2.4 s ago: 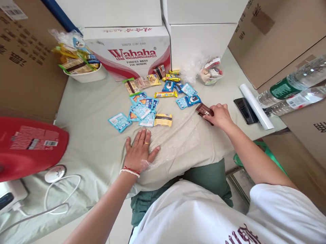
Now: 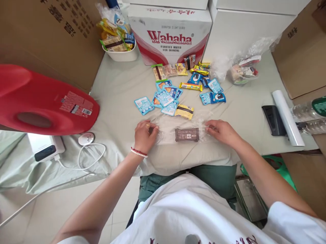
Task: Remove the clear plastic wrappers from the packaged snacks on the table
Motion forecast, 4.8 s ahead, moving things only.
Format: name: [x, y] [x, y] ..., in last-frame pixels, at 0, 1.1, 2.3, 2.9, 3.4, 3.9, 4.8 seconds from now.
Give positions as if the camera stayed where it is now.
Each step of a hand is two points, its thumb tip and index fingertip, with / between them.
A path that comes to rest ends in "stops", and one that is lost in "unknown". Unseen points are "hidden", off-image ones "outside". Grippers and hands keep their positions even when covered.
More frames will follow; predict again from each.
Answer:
brown snack packets: [187, 135] [181, 135] [178, 131] [185, 134] [270, 97] [239, 68] [246, 68]
clear plastic wrap sheet: [182, 134] [185, 135] [179, 130] [187, 133] [272, 96] [240, 67] [246, 67]
clear plastic wrap sheet: [257, 47] [257, 47] [257, 47] [257, 47] hidden hidden [185, 129]
right hand: [207, 128]/[204, 126] [191, 141]/[181, 138] [181, 131]/[180, 133] [189, 139]/[184, 134] [283, 93]/[271, 95] [239, 59]/[240, 66] [193, 114]/[193, 118]

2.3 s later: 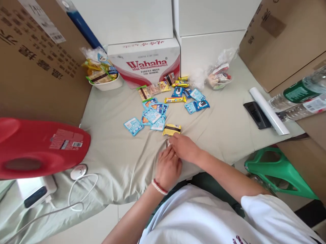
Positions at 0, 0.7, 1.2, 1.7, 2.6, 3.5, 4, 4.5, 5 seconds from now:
brown snack packets: [170, 144] [175, 146] [245, 96] [215, 75] [219, 75] stops
clear plastic wrap sheet: [170, 144] [176, 145] [245, 95] [214, 75] [219, 74] stops
clear plastic wrap sheet: [225, 58] [225, 58] hidden hidden [174, 141] [181, 140] [183, 147] [177, 155] [185, 159]
left hand: [177, 159]/[182, 154] [218, 71]/[214, 57] unknown
right hand: [172, 144]/[172, 145] [180, 150]/[174, 146] [253, 91]/[245, 94] [212, 68]/[215, 74] [178, 126]/[180, 129] [210, 128]/[206, 119] [208, 170]/[197, 159] [175, 147]/[169, 138] [177, 158]/[170, 145]

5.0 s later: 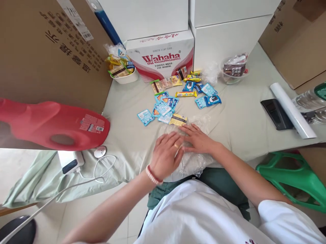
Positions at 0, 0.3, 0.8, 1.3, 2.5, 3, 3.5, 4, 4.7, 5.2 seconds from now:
yellow snack packets with dark stripe: [178, 120] [178, 120] [179, 125] [178, 77] [224, 122] [189, 133] [179, 134] [181, 137] [184, 134] [184, 134]
clear plastic wrap sheet: [191, 152] [194, 148] [194, 148] [194, 148] [194, 148] [194, 148] [194, 148] [194, 148] [184, 138] [184, 131]
left hand: [179, 149]/[183, 140] [176, 147]/[177, 134] [179, 152]/[178, 137] [178, 152]/[178, 136] [177, 148]/[173, 134] [177, 144]/[172, 131] [178, 144]/[173, 132] [167, 147]/[169, 136] [166, 146]/[169, 148] [164, 127]/[163, 131]
right hand: [183, 151]/[178, 138] [201, 131]/[196, 130] [176, 124]/[180, 121] [179, 75]/[182, 74] [221, 123]/[224, 114] [187, 135]/[184, 128] [180, 141]/[174, 129] [182, 143]/[175, 130] [198, 148]/[193, 149] [196, 118]/[193, 117]

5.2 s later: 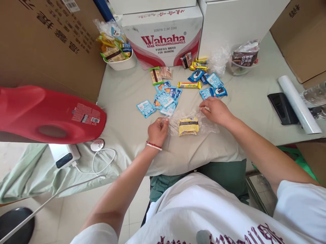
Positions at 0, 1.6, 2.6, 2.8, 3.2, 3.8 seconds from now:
yellow snack packets with dark stripe: [188, 126] [187, 124] [179, 124] [179, 124] [179, 124] [186, 121]
clear plastic wrap sheet: [187, 123] [180, 124] [175, 127] [175, 126] [176, 126] [184, 121]
left hand: [167, 120]/[165, 124] [184, 127]/[188, 123] [163, 124]/[159, 113] [157, 125]/[160, 126] [163, 131]/[156, 130] [180, 127]/[182, 120]
right hand: [201, 110]/[197, 109] [182, 116]/[179, 115] [178, 127]/[175, 128] [177, 126]/[177, 126] [177, 127]/[176, 128] [189, 130]/[179, 128]

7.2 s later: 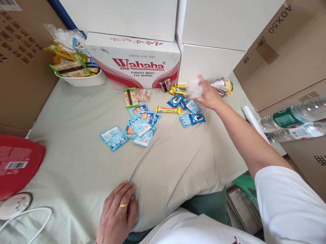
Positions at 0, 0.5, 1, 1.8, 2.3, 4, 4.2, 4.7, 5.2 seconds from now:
pale pink snack packet: [144, 96] [144, 96] [144, 96] [144, 96] [144, 96] [149, 90] [164, 100] [180, 165] [167, 164]
clear plastic wrap sheet: [195, 88] [180, 155] [169, 172] [168, 172] [167, 168] [169, 174] stops
left hand: [132, 197]/[137, 189] [164, 173]/[169, 169] [163, 167]/[163, 166] [139, 156]/[152, 162] [136, 164]/[133, 164] [155, 176]/[146, 156] [156, 175]/[143, 156] [146, 169]/[140, 153] [148, 170]/[137, 152]
right hand: [199, 92]/[201, 83] [183, 173]/[172, 169] [179, 180]/[184, 158] [197, 168]/[198, 154] [185, 143]/[186, 147] [148, 90]/[154, 90] [161, 107]/[165, 102] [181, 168]/[178, 161] [166, 164]/[163, 163]

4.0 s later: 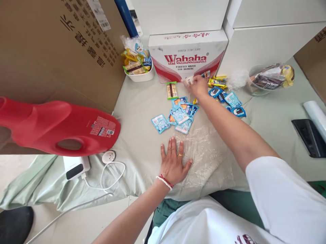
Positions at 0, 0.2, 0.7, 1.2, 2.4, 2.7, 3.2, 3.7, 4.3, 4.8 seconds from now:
pale pink snack packet: [189, 83] [208, 91] [214, 156] [201, 152] [199, 150] [199, 150] [199, 150] [199, 150] [195, 149] [206, 154]
clear plastic wrap sheet: [205, 156] [205, 156] [205, 156] [205, 156] [199, 156] [199, 156] [195, 146] [198, 148] [198, 150] [213, 151]
left hand: [190, 160]/[183, 142] [190, 159]/[181, 141] [183, 153]/[178, 138] [184, 154]/[176, 137] [172, 183]/[183, 167] [177, 176]/[181, 170] [172, 150]/[170, 152] [184, 165]/[192, 156] [163, 152]/[166, 146] [205, 159]/[207, 153]
right hand: [189, 82]/[193, 82] [205, 97]/[207, 92] [217, 158]/[213, 152] [202, 151]/[199, 150] [223, 178]/[212, 176] [225, 167]/[216, 165] [220, 143]/[220, 143] [201, 131]/[199, 119] [203, 159]/[190, 156] [205, 172]/[198, 169]

